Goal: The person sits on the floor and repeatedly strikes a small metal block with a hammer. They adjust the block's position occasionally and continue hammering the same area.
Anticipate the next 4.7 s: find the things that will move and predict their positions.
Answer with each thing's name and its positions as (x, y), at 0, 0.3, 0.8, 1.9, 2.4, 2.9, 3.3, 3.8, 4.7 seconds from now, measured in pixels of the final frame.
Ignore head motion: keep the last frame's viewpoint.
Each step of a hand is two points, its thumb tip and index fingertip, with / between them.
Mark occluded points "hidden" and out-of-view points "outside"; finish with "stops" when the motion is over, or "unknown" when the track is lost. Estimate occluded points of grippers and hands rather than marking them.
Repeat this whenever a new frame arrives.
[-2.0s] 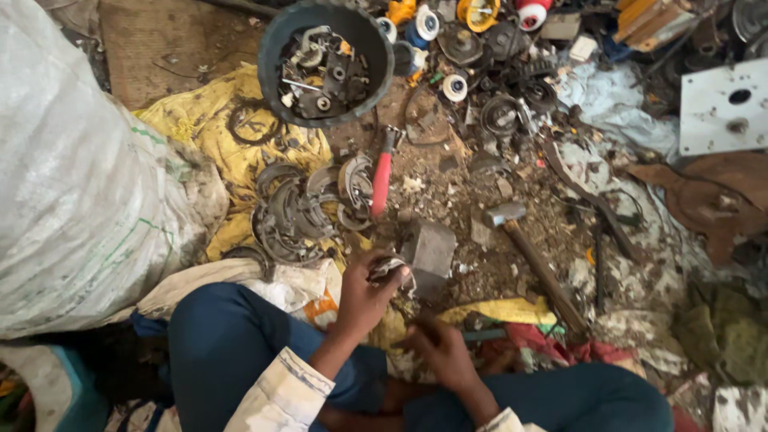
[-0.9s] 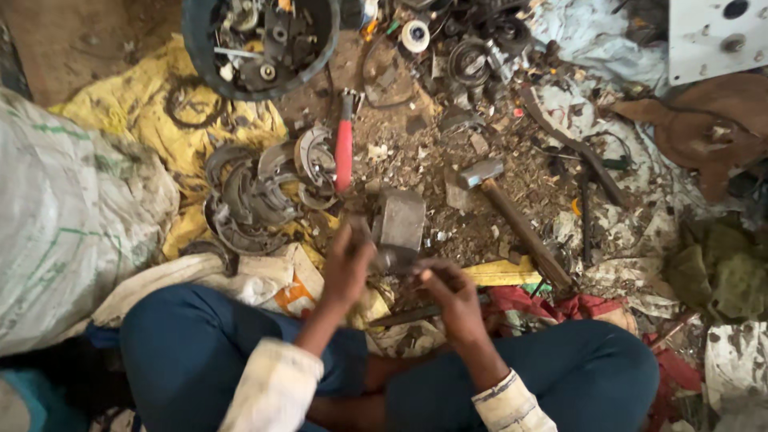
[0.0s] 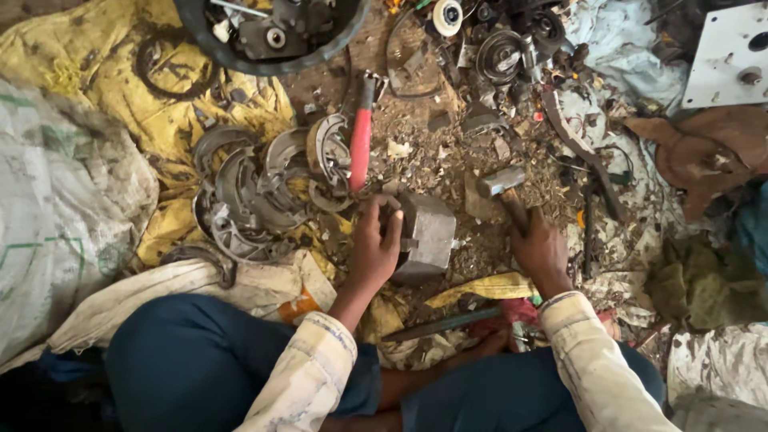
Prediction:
hammer with wooden handle: (518, 216) (525, 228) (468, 290) (468, 291) (465, 294) (461, 299) (461, 298) (614, 353) (481, 297)
small dark metal part: (397, 226) (407, 224) (415, 222) (417, 222) (405, 229) (404, 226) (413, 225) (426, 231) (416, 227)
left hand: (398, 213)/(394, 208) (402, 212)/(407, 209) (408, 215)/(412, 210) (415, 226)/(416, 209) (404, 228)/(408, 223) (404, 233)/(409, 217) (406, 232)/(418, 221) (421, 219)/(430, 197) (418, 212)/(415, 232)
right hand: (508, 226)/(528, 220) (515, 225)/(512, 241) (451, 311)/(460, 312) (457, 305)/(461, 320) (452, 305)/(460, 323) (446, 309)/(451, 325) (444, 309)/(450, 326) (533, 339)/(528, 330) (460, 314)/(471, 327)

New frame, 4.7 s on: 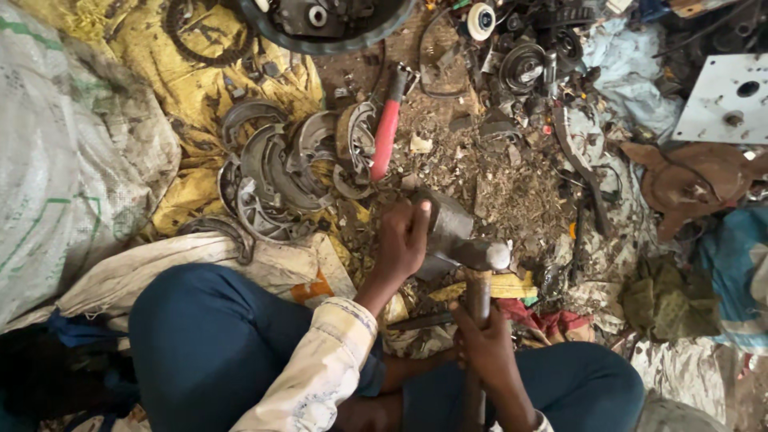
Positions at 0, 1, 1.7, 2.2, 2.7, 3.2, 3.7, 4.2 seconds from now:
hammer with wooden handle: (479, 294) (496, 299) (485, 298) (480, 299) (476, 304) (476, 304) (474, 304) (469, 304)
small dark metal part: (424, 222) (423, 222) (421, 219) (406, 227) (413, 220) (412, 223) (408, 222) (415, 223)
left hand: (429, 208)/(421, 227) (426, 213)/(414, 203) (419, 204)/(408, 200) (384, 186)/(394, 200) (418, 196)/(420, 205) (433, 219)/(419, 227) (407, 204)/(403, 228) (420, 218)/(412, 241)
right hand: (454, 308)/(462, 322) (467, 310)/(479, 319) (456, 312)/(466, 327) (454, 310)/(463, 325) (450, 314)/(457, 332) (449, 313)/(456, 330) (447, 314)/(456, 335) (444, 314)/(450, 327)

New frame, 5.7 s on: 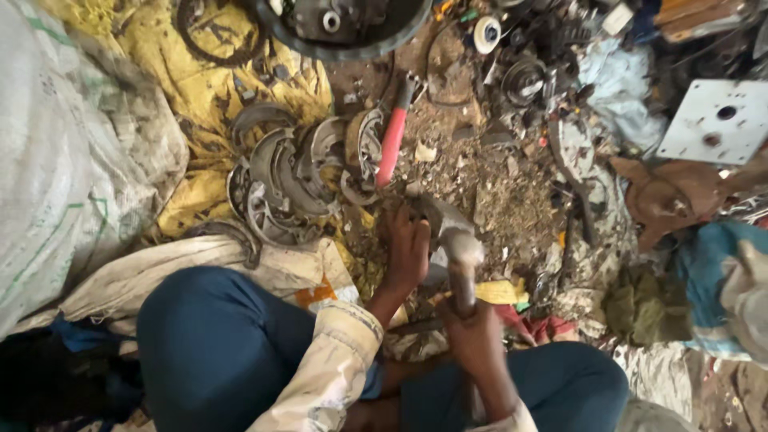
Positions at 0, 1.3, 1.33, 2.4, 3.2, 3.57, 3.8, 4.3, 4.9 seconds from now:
hammer with wooden handle: (463, 286) (482, 299) (471, 304) (509, 308) (470, 315) (488, 313) (465, 301) (611, 368) (621, 369)
left hand: (427, 226)/(425, 233) (433, 234)/(429, 243) (435, 236)/(429, 243) (431, 228)/(427, 243) (428, 227)/(424, 244) (426, 229)/(425, 248) (431, 231)/(429, 246) (434, 233)/(434, 253) (431, 233)/(431, 247)
right hand: (467, 305)/(472, 311) (471, 314)/(486, 317) (461, 316)/(476, 323) (486, 327)/(492, 333) (445, 330)/(449, 338) (453, 319)/(455, 330) (442, 311)/(448, 325) (504, 317)/(510, 316) (578, 338)/(577, 321)

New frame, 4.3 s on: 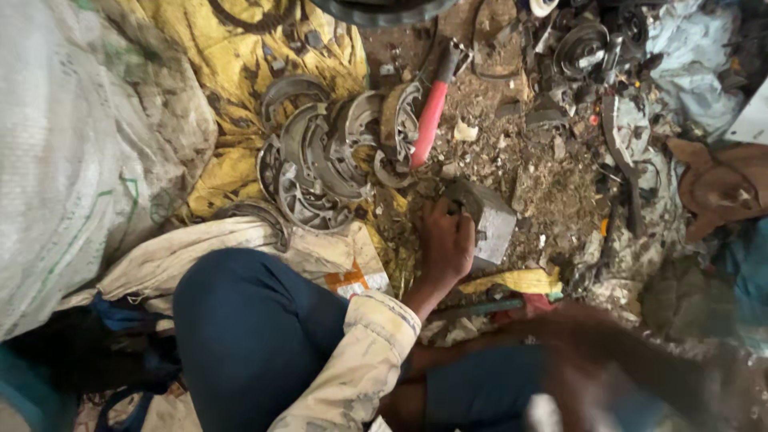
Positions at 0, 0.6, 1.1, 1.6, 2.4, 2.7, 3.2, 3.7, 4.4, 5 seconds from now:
hammer with wooden handle: (654, 372) (672, 380) (579, 303) (516, 286) (608, 329) (525, 279) (524, 296) (519, 286) (490, 300) (488, 297)
small dark metal part: (462, 216) (460, 217) (458, 217) (455, 214) (453, 213) (452, 212) (454, 217) (453, 217) (441, 214) (448, 210)
left hand: (467, 217)/(465, 237) (463, 217)/(462, 230) (465, 217)/(461, 229) (459, 220)/(454, 224) (461, 220)/(453, 224) (460, 221)/(454, 224) (459, 223)/(454, 230) (456, 222)/(449, 221) (454, 221)/(439, 210) (450, 211)/(445, 184)
right hand: (538, 309)/(544, 308) (625, 343)/(624, 324) (538, 313)/(537, 320) (488, 306)/(497, 316) (532, 309)/(531, 309) (493, 286)/(497, 304) (494, 307)/(497, 303) (486, 297)/(488, 314) (462, 306)/(466, 325) (462, 303)/(466, 325)

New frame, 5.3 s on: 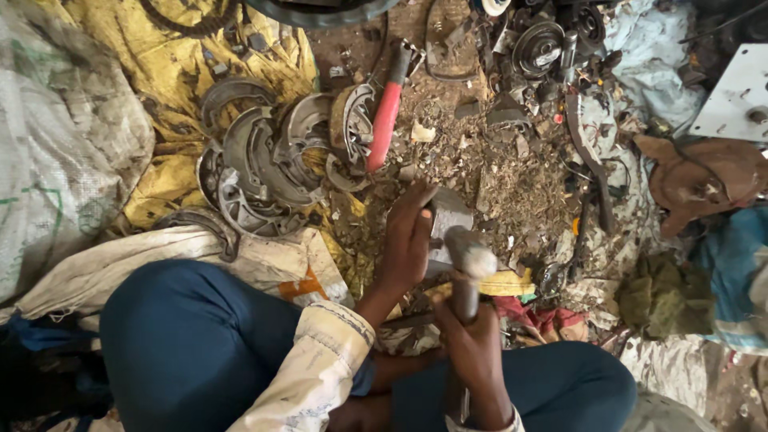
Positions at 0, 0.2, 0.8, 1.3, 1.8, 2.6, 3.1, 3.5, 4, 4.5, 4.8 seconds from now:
hammer with wooden handle: (466, 294) (460, 294) (460, 296) (463, 294) (464, 297) (465, 298) (552, 319) (489, 278) (480, 302) (457, 295) (449, 295)
small dark metal part: (426, 216) (419, 212) (414, 218) (423, 219) (425, 217) (432, 220) (434, 224) (430, 213) (427, 216) (411, 203) (401, 186)
left hand: (422, 211)/(431, 187) (420, 209)/(421, 194) (416, 217)/(410, 211) (423, 217)/(429, 208) (430, 213)/(430, 204) (422, 202)/(447, 195) (424, 194)/(448, 202) (420, 189)/(445, 179) (427, 193)/(429, 193) (407, 178)/(408, 188) (410, 161)/(402, 185)
right hand: (436, 301)/(441, 322) (434, 301)/(440, 322) (435, 300)/(437, 315) (436, 296)/(435, 317) (437, 300)/(438, 319) (438, 306)/(446, 328) (499, 318)/(500, 313) (472, 291)/(484, 300) (460, 310)/(462, 319) (444, 294)/(443, 303) (436, 294)/(437, 298)

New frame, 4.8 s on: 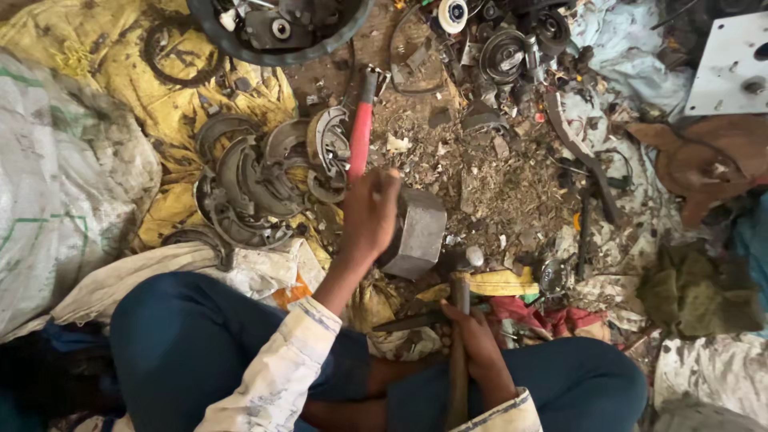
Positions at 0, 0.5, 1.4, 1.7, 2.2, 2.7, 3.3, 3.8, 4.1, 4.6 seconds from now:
hammer with wooden handle: (460, 305) (443, 300) (438, 300) (442, 302) (440, 302) (454, 309) (434, 296) (435, 305) stops
small dark metal part: (388, 196) (403, 211) (397, 220) (398, 218) (408, 223) (405, 223) (399, 223) (401, 227) (395, 225) (375, 227)
left hand: (392, 172)/(390, 195) (427, 218)/(417, 190) (396, 225)/(394, 212) (403, 224)/(399, 215) (419, 223)/(414, 217) (409, 225)/(421, 193) (398, 216)/(401, 205) (400, 216)/(394, 223) (398, 223)/(390, 217) (372, 202)/(366, 197)
right hand: (445, 304)/(448, 309) (427, 299)/(428, 307) (421, 300)/(422, 308) (427, 306)/(432, 308) (426, 310)/(432, 308) (427, 323)/(436, 309) (412, 320)/(418, 312) (427, 300)/(427, 303) stops

